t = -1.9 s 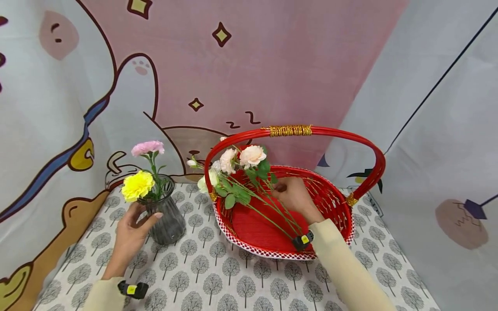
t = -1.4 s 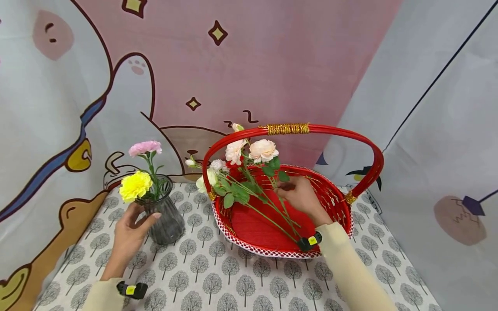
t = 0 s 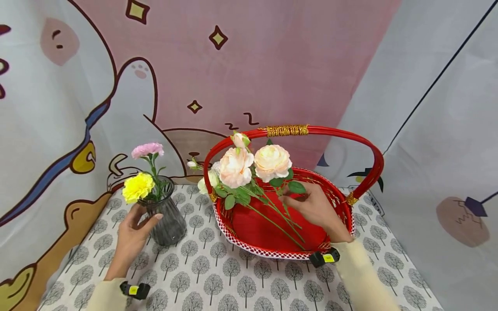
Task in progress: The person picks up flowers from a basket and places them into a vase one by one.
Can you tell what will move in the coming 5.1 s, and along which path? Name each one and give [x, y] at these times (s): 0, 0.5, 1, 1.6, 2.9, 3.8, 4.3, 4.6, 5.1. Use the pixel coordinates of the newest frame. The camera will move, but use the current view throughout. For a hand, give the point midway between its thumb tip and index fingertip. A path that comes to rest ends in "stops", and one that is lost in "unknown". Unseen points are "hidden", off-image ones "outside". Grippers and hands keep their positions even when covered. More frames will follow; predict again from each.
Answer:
peach rose spray: [264, 175] [243, 165] [219, 145] [195, 118] [168, 86] [165, 113] [166, 127] [169, 133] [170, 137]
right hand: [287, 199] [263, 194] [239, 183] [211, 164] [173, 127] [169, 145] [168, 157] [169, 160] [170, 162]

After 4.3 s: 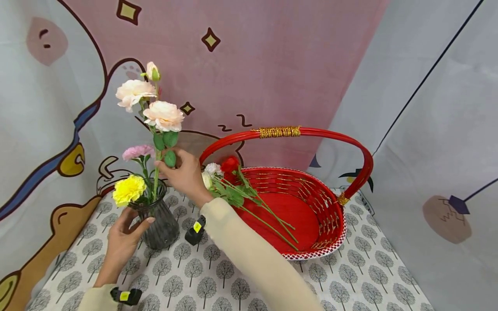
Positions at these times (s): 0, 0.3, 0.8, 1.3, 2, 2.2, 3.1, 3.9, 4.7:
peach rose spray: [158, 129] [162, 134] [163, 139] [165, 144] [159, 152] [158, 151] [156, 158] [154, 164] [153, 164]
right hand: [161, 159] [161, 162] [162, 163] [163, 168] [161, 180] [161, 177] [162, 177] [162, 178] [171, 187]

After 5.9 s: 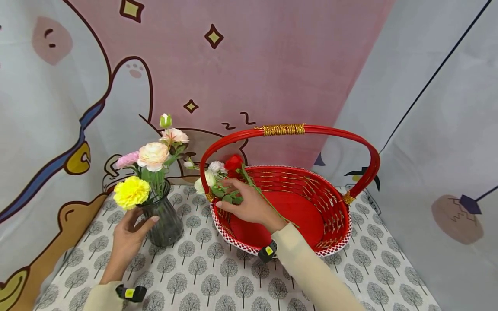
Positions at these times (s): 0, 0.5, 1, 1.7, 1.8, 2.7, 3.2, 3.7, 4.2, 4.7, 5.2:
red rose: [246, 177] [246, 177] [246, 177] [247, 181] [247, 181] [247, 178] [246, 175] [237, 182] [235, 192] [204, 182] [176, 153]
right hand: [223, 193] [248, 183] [264, 179] [265, 195] [265, 195] [270, 186] [267, 185] [260, 193] [260, 200] [232, 193] [198, 171]

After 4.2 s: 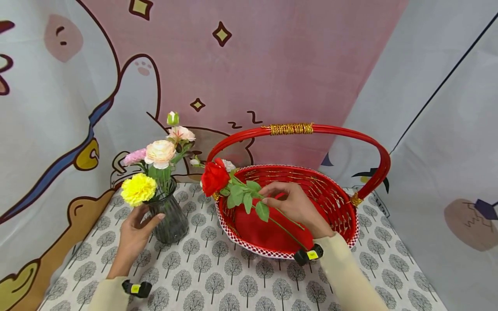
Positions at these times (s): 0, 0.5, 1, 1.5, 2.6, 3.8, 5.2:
red rose: [242, 192] [210, 180] [180, 150] [147, 108] [127, 84] [124, 137] [131, 158]
right hand: [266, 200] [237, 193] [204, 169] [175, 140] [145, 119] [146, 156] [152, 174]

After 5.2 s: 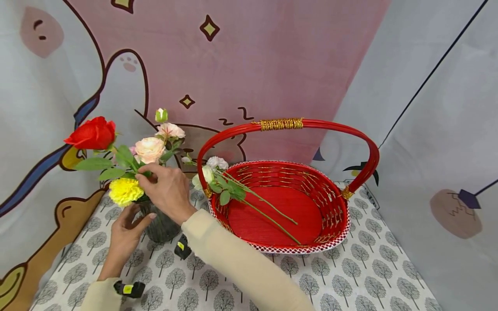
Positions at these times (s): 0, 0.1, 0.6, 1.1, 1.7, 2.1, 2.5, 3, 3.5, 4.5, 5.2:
red rose: [119, 157] [119, 159] [117, 160] [125, 167] stops
right hand: [141, 173] [143, 175] [138, 172] [145, 181] [142, 181] [145, 185] [158, 194] [195, 198] [222, 190] [242, 181] [247, 188]

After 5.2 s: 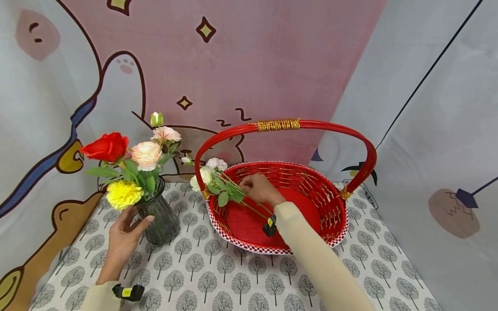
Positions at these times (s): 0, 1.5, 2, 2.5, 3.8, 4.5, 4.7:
white carnation stem with bud: [229, 179] [237, 174] [248, 180] [248, 188] [217, 146] [191, 116] [191, 104]
right hand: [245, 189] [260, 189] [274, 195] [278, 202] [228, 172] [198, 145] [192, 135]

